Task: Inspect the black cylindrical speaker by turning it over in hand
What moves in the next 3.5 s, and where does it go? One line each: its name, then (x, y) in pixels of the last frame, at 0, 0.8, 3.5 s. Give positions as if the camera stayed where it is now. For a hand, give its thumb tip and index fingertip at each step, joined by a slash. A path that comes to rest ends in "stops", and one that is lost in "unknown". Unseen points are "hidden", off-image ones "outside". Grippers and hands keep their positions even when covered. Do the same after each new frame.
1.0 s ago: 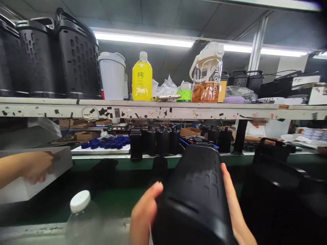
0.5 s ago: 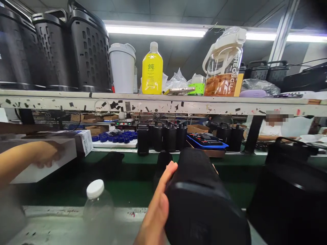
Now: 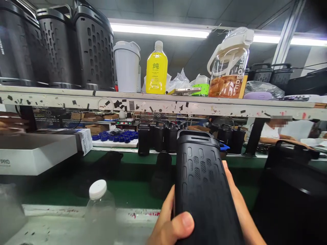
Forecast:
black cylindrical Merkury speaker: (204, 192) (214, 187) (181, 199)
left hand: (190, 215)/(192, 178) (211, 226)/(177, 169) (174, 182)/(178, 183)
right hand: (218, 162)/(201, 168) (224, 172)/(212, 162) unknown

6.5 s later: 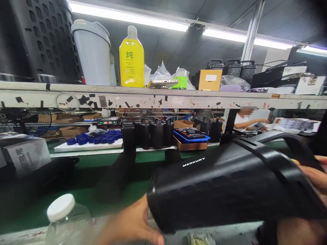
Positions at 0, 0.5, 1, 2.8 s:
black cylindrical Merkury speaker: (232, 185) (193, 170) (172, 165) (173, 189)
left hand: outside/(157, 192) (138, 173)/(156, 177) (117, 173)/(128, 168) (98, 170)/(115, 172)

